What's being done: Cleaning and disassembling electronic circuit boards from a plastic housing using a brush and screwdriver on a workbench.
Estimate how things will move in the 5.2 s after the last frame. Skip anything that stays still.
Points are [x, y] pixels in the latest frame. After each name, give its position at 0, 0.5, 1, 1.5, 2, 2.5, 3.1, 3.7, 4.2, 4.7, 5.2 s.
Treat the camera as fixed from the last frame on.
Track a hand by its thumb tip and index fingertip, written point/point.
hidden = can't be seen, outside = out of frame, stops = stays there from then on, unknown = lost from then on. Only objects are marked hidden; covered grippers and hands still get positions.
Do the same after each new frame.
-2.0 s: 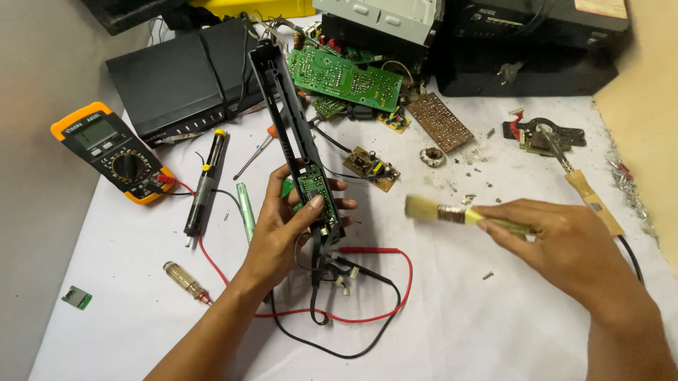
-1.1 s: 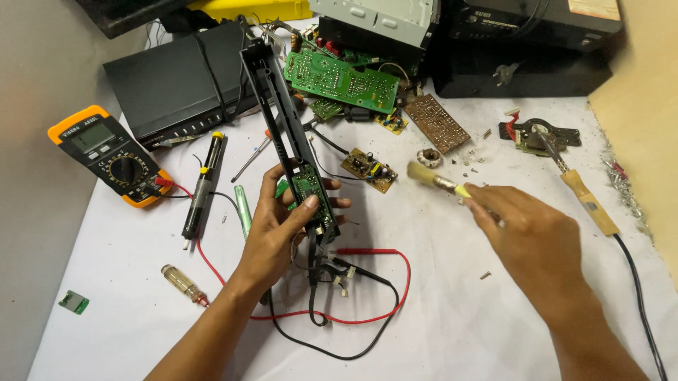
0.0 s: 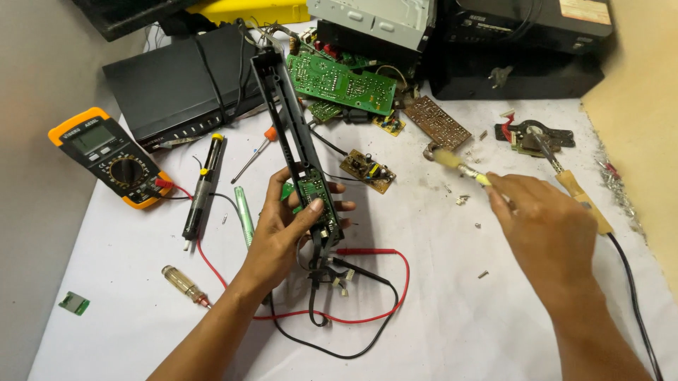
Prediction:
black plastic front panel with circuit board: [298, 151] [327, 162] [338, 172] [343, 174] [347, 177] [356, 177] [364, 177] [365, 177] [364, 183] [361, 189] [373, 200]
yellow-handled paintbrush: [481, 179] [451, 219] [455, 223] stops
left hand: [319, 203]/[312, 173] [340, 224]/[339, 177] [364, 251]/[341, 186] [374, 254]/[363, 189] [376, 261]/[367, 201] [367, 256]/[357, 188] [364, 247]/[357, 189] [365, 249]/[363, 187] [370, 252]/[358, 192] [369, 249]/[361, 198] [369, 258]/[366, 203]
right hand: [496, 185]/[492, 176] [476, 240]/[475, 225] [406, 269]/[385, 255] [405, 286]/[392, 261] [417, 274]/[392, 264] [410, 267]/[389, 258] [401, 275]/[383, 256] [394, 276]/[384, 262] [394, 266]/[387, 253] [399, 261]/[388, 246] [399, 260]/[379, 232]

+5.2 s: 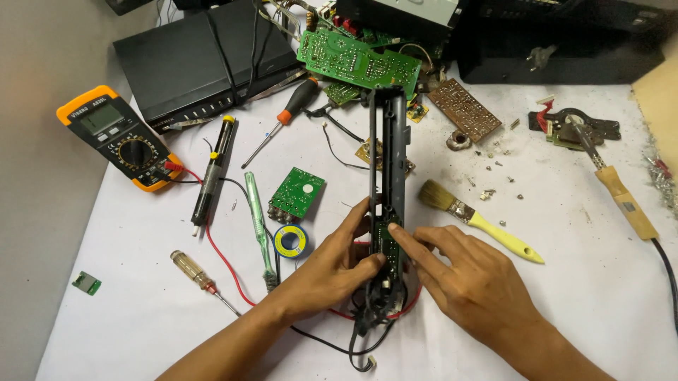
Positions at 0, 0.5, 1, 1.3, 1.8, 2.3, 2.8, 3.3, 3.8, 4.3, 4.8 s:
black plastic front panel with circuit board: [389, 193] [391, 197] [391, 193] [393, 195] [389, 191] [396, 195] [421, 214] [420, 219] [427, 216] [454, 193] [421, 201]
left hand: [382, 256]/[381, 195] [387, 247]/[383, 197] [385, 250]/[383, 195] [387, 250]/[394, 199] [387, 252]/[397, 202] [389, 256]/[392, 200] [396, 276]/[415, 215] [391, 271]/[419, 228] [396, 284]/[399, 216] [389, 282]/[409, 215] [399, 272]/[403, 204]
right hand: [415, 258]/[394, 229] [427, 251]/[394, 229] [434, 248]/[421, 233] [429, 252]/[417, 235] [435, 256]/[424, 244] [427, 272]/[420, 261] [428, 260]/[418, 244] [419, 268]/[415, 247] [427, 269]/[420, 250] [435, 264]/[440, 254] [426, 262]/[431, 250]

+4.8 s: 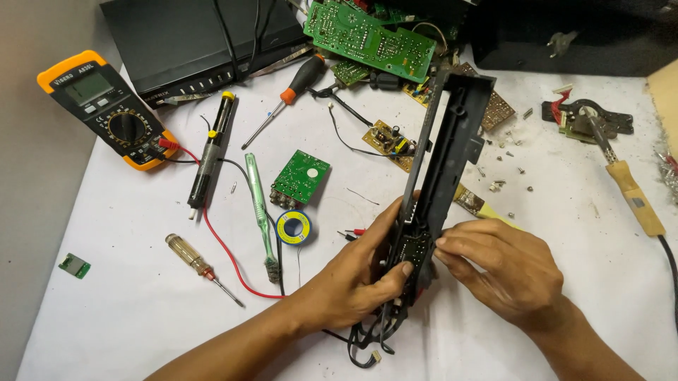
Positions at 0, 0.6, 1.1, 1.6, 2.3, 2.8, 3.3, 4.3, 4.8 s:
black plastic front panel with circuit board: [436, 190] [434, 191] [493, 204] [485, 238] [479, 236] [475, 228] [451, 178] [396, 187] [397, 194]
left hand: [411, 264]/[416, 193] [414, 263]/[416, 195] [386, 245]/[411, 221] [399, 286]/[403, 296] [404, 307]/[395, 286] [403, 302]/[395, 282] [385, 229]/[396, 192] [392, 230]/[388, 217] [397, 239]/[389, 225]
right hand: [439, 255]/[446, 242] [438, 249]/[445, 236] [436, 254]/[435, 225] [449, 261]/[452, 261] [456, 263]/[458, 225] [452, 254]/[452, 240] [438, 234]/[433, 207] [512, 187]/[504, 184] [505, 187]/[501, 188]

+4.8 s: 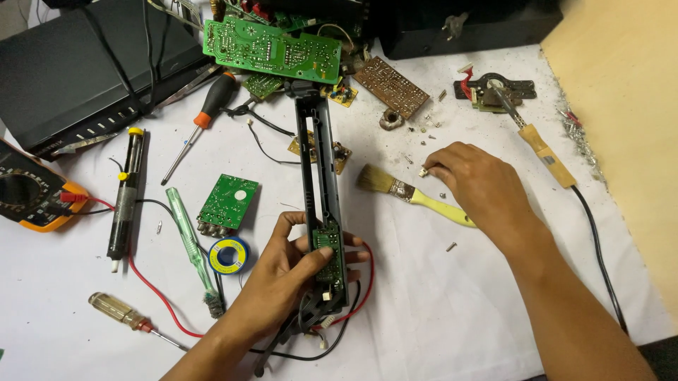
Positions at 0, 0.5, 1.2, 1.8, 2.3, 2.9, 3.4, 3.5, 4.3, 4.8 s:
black plastic front panel with circuit board: [321, 201] [336, 207] [343, 211] [340, 213] [336, 211] [334, 211] [337, 211] [334, 209] [190, 134] [146, 130]
left hand: [328, 246]/[320, 233] [337, 254]/[329, 222] [343, 262]/[336, 225] [341, 264]/[332, 225] [340, 265]/[331, 223] [339, 259]/[328, 222] [339, 260]/[328, 222] [338, 260]/[327, 220] [216, 182]/[192, 160] [176, 168]/[153, 149]
right hand: [433, 170]/[431, 171] [379, 223]/[374, 212] [358, 241]/[349, 236] [351, 246]/[348, 238] [343, 241]/[346, 235] [362, 242]/[346, 237] [365, 249]/[344, 240] [376, 236]/[364, 225] [401, 196]/[399, 189] [324, 262]/[324, 250]

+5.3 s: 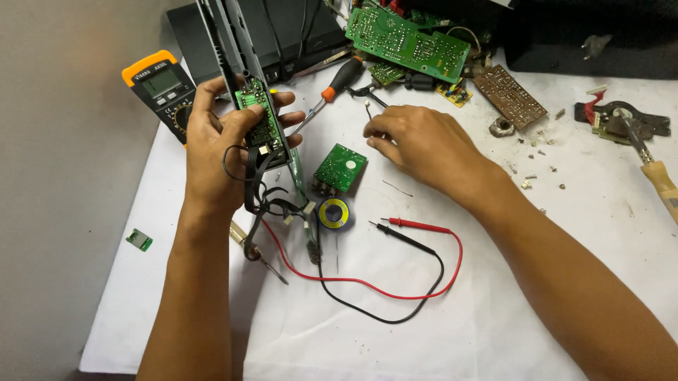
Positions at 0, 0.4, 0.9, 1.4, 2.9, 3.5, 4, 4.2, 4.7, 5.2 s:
black plastic front panel with circuit board: [242, 69] [251, 70] [345, 111] [388, 140] [421, 173] stops
black-handled screwdriver: [417, 83] [417, 83] [415, 82] [432, 91] [475, 207] [475, 215] [472, 215] [474, 215] [474, 215] [472, 222]
left hand: [258, 107]/[243, 89] [265, 107]/[250, 91] [350, 152]/[338, 130] [392, 184]/[379, 156] [416, 219]/[410, 185] stops
right hand: [370, 143]/[369, 136] [341, 161]/[339, 148] [426, 90]/[425, 79] [429, 101]/[437, 79] [489, 220]/[491, 198] [474, 229]/[494, 210] [471, 230]/[478, 203] [474, 228]/[478, 203] [472, 229]/[478, 204] [464, 240]/[476, 209]

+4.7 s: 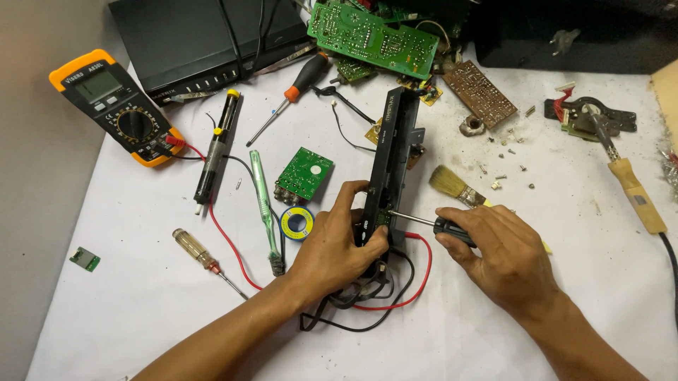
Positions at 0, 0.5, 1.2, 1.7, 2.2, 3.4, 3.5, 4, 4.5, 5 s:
right hand: [437, 239]/[442, 212] [430, 249]/[440, 217] [432, 246]/[450, 224] [426, 251]/[450, 226] [425, 251]/[452, 229] [424, 255]/[450, 232] [426, 255]/[442, 224] [437, 243]/[448, 208] [434, 245]/[454, 208] [432, 240]/[451, 213]

